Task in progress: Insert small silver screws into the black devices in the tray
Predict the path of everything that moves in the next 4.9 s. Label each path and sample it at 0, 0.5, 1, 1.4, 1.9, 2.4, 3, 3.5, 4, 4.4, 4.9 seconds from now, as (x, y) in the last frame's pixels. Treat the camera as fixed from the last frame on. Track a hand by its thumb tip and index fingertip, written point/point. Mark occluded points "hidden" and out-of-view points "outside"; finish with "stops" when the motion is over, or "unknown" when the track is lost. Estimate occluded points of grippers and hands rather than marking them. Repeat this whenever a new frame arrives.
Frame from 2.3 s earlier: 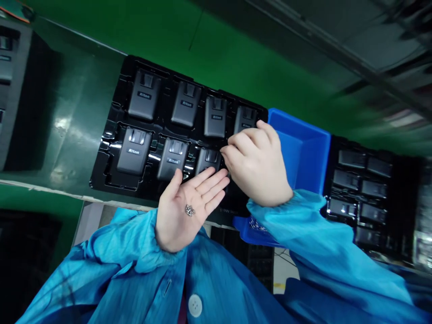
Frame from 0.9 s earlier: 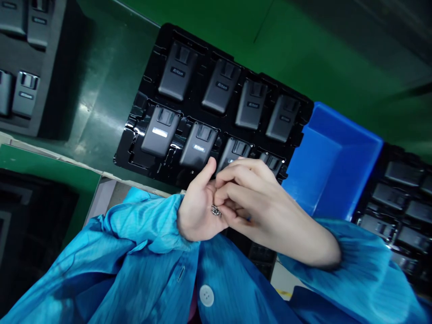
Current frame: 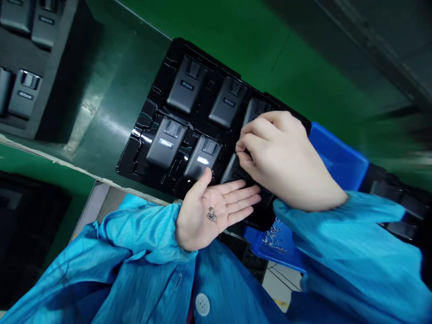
bunch of small silver screws: (211, 214) (212, 213) (211, 220) (208, 218) (205, 213) (184, 207) (177, 201) (180, 208) (180, 206) (181, 204) (181, 202)
left hand: (209, 168)/(246, 182) (208, 167)/(246, 181) (206, 175)/(246, 187) (201, 173)/(255, 180) (196, 164)/(254, 175) (175, 160)/(219, 165) (162, 155)/(207, 158) (173, 163)/(215, 161) (172, 162)/(212, 163) (167, 157)/(210, 162) (166, 155)/(209, 159)
right hand: (239, 146)/(237, 155) (252, 164)/(235, 158) (217, 209)/(216, 213) (214, 210)/(216, 211) (219, 204)/(226, 213) (235, 146)/(235, 149) (227, 156)/(217, 151) (181, 197)/(181, 201) (191, 178)/(193, 185) (200, 131)/(205, 138) (205, 138)/(202, 141)

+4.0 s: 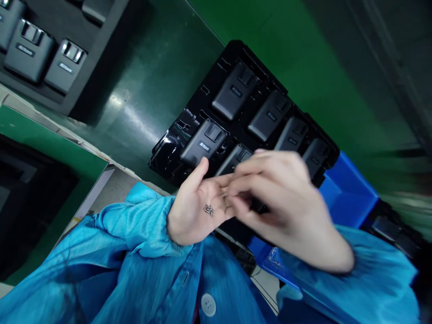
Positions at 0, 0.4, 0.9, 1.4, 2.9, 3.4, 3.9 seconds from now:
bunch of small silver screws: (209, 210) (206, 207) (207, 205) (206, 204) (206, 199) (198, 197) (190, 194)
left hand: (205, 163)/(254, 173) (202, 157)/(242, 170) (201, 155)/(241, 167) (199, 153)/(244, 164) (206, 158)/(251, 159) unknown
right hand: (234, 185)/(235, 192) (244, 137)/(244, 145) (247, 146)/(240, 148) (253, 163)/(243, 154) (217, 194)/(213, 192) unknown

